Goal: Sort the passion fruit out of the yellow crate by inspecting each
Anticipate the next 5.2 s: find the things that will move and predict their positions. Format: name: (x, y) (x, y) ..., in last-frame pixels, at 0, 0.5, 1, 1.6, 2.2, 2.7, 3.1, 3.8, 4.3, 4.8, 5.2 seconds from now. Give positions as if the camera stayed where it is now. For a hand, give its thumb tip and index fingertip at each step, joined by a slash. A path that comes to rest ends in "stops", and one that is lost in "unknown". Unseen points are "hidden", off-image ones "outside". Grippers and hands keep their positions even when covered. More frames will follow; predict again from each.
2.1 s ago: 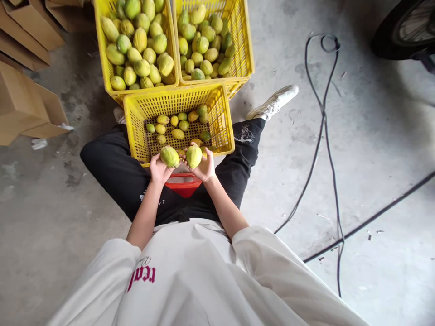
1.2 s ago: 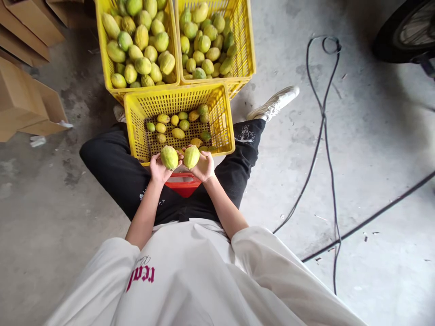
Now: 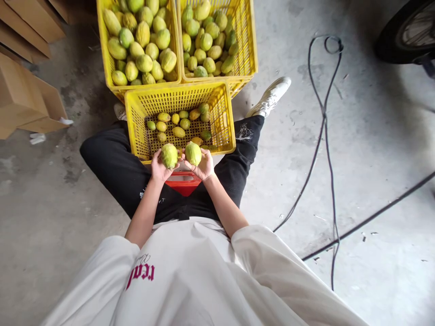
left hand: (160, 150)/(172, 143) (162, 149)/(174, 144) (160, 148)/(171, 140) (164, 146)/(175, 142) (162, 149)/(175, 147) (163, 151)/(175, 144) (162, 147)/(174, 144) (167, 146)/(174, 142) (166, 146)/(173, 141) (173, 151)/(168, 138) (165, 148)/(171, 139)

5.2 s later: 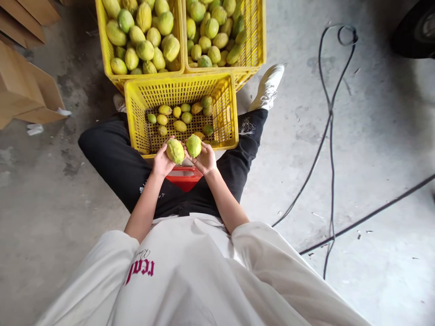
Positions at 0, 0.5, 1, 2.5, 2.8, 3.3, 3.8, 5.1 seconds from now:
left hand: (166, 142)/(173, 133) (170, 140)/(173, 136) (171, 141)/(173, 138) (169, 143)/(171, 133) (168, 140)/(172, 136) (170, 140)/(176, 141) (169, 140)/(171, 138) (165, 141)/(173, 144)
right hand: (199, 141)/(194, 136) (197, 142)/(193, 140) (196, 145)/(191, 140) (198, 145)/(197, 138) (194, 146)/(191, 140) stops

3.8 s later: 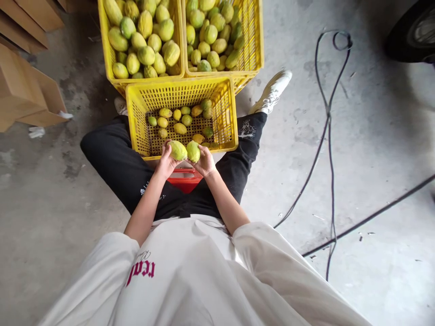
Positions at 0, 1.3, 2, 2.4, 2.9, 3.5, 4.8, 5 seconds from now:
green-yellow passion fruit: (177, 150) (172, 155) (173, 154) (173, 156) (169, 150) (156, 10) hidden hidden
green passion fruit: (193, 151) (193, 152) (190, 153) (202, 115) hidden hidden hidden hidden
left hand: (169, 142)/(171, 140) (166, 143)/(173, 146) (168, 146)/(172, 146) (170, 151)/(172, 150) (165, 148)/(163, 145) (147, 74)/(148, 63) (181, 160)/(181, 161) (179, 159)/(178, 156)
right hand: (197, 145)/(192, 143) (196, 144)/(189, 143) (189, 149)/(188, 144) (205, 109)/(204, 101) (196, 143)/(194, 144) (199, 144)/(198, 147) (211, 146)/(207, 143) (211, 153)/(207, 150)

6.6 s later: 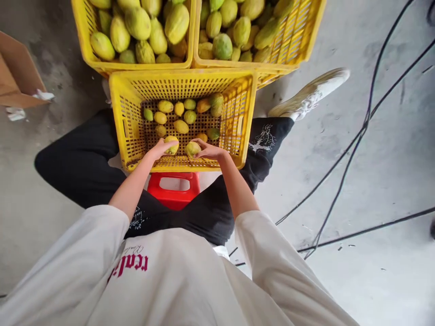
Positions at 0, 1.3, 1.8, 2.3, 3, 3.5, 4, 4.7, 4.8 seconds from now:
pale-patched yellow passion fruit: (193, 149) (189, 187) (185, 187) (188, 187) (190, 182) (188, 182) (185, 186) (188, 183) (189, 185)
right hand: (194, 157)/(189, 143) (195, 185)/(188, 173) (195, 183)/(184, 172) (190, 180)/(184, 173) (194, 172)/(185, 169) (196, 176)/(184, 169) (187, 178)/(182, 172) (194, 173)/(186, 170) (193, 174)/(186, 170)

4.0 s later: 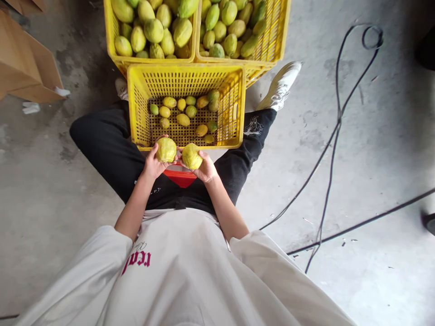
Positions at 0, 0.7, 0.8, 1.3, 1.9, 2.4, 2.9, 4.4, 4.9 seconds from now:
pale-patched yellow passion fruit: (192, 157) (195, 153) (195, 154) (198, 155) (194, 153) (197, 157) (201, 154) (196, 150) (198, 151)
right hand: (194, 148)/(188, 145) (200, 143)/(193, 142) (200, 143)/(193, 142) (200, 145)/(195, 143) (203, 144)/(196, 141) (201, 142)/(196, 144) (208, 144)/(200, 141) (201, 147)/(198, 137) (206, 142)/(200, 139)

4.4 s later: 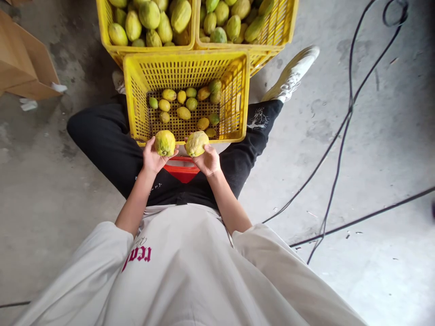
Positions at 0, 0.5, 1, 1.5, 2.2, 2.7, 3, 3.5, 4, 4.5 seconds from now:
yellow passion fruit: (164, 143) (162, 143) (165, 143) (164, 142) (168, 146) (167, 144) (168, 144) (168, 149) stops
pale-patched yellow passion fruit: (196, 144) (199, 146) (203, 146) (204, 144) (198, 146) (196, 146) (196, 144) (199, 148) (202, 151) (206, 150)
left hand: (153, 134)/(166, 133) (151, 133)/(164, 132) (153, 134)/(164, 134) (152, 135)/(165, 130) (158, 132)/(172, 138) (156, 133)/(169, 133) (157, 135)/(167, 133) (165, 136)/(174, 135) (171, 148)/(171, 134) (169, 145)/(170, 130)
right hand: (202, 141)/(199, 131) (207, 136)/(201, 133) (208, 137)/(200, 133) (211, 134)/(201, 134) (202, 136)/(194, 138) (201, 136)/(195, 131) (205, 136)/(197, 129) (204, 133)/(196, 132) (209, 133)/(203, 137) (211, 135)/(205, 137)

